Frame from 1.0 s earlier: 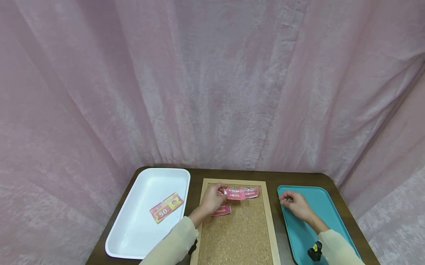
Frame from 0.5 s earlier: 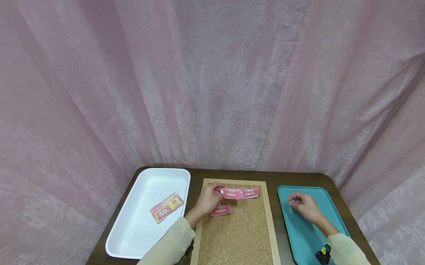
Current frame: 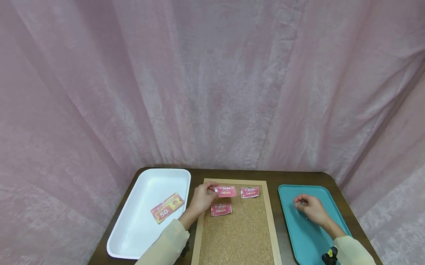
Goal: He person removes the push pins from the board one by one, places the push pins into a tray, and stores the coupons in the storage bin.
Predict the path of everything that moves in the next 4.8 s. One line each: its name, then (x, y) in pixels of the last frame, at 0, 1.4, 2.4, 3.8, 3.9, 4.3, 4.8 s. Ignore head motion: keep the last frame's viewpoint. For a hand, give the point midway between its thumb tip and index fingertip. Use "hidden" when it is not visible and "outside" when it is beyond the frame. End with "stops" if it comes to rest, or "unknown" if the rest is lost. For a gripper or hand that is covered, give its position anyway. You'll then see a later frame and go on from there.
small pink coupon: (225, 191) (209, 188) (186, 189) (169, 198) (169, 198) (169, 200) (169, 203)
small push pin: (295, 202) (303, 206) (308, 210) (309, 215) stops
left hand: (216, 189) (199, 185) (176, 188) (160, 196) (160, 197) (160, 199) (159, 195)
right hand: (292, 203) (299, 206) (305, 210) (307, 214) stops

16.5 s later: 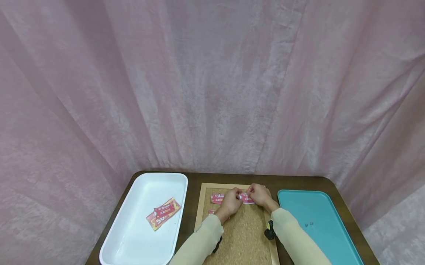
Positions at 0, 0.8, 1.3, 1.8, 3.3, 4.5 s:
small pink coupon: (247, 198) (247, 198) (249, 197) (248, 196) (239, 189) (226, 182)
small push pin: (248, 194) (249, 194) (254, 192) (252, 192) (262, 191) (275, 194)
left hand: (240, 195) (240, 195) (241, 194) (240, 194) (229, 187) (217, 181)
right hand: (247, 194) (247, 193) (251, 190) (250, 192) (259, 190) (272, 192)

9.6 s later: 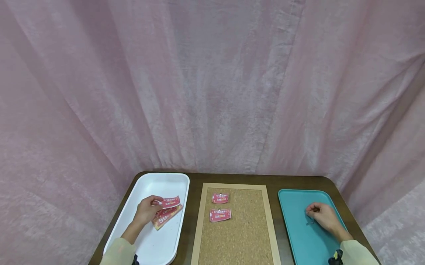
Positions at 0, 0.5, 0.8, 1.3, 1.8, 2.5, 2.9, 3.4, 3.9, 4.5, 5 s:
left hand: (161, 203) (163, 206) (163, 208) (162, 203) (172, 192) (190, 186) (197, 191) (205, 190) (207, 193) (209, 194) (209, 197)
right hand: (304, 211) (304, 212) (304, 213) (304, 212) (302, 207) (287, 200) (280, 198) (271, 198) (263, 199) (253, 200) (246, 200)

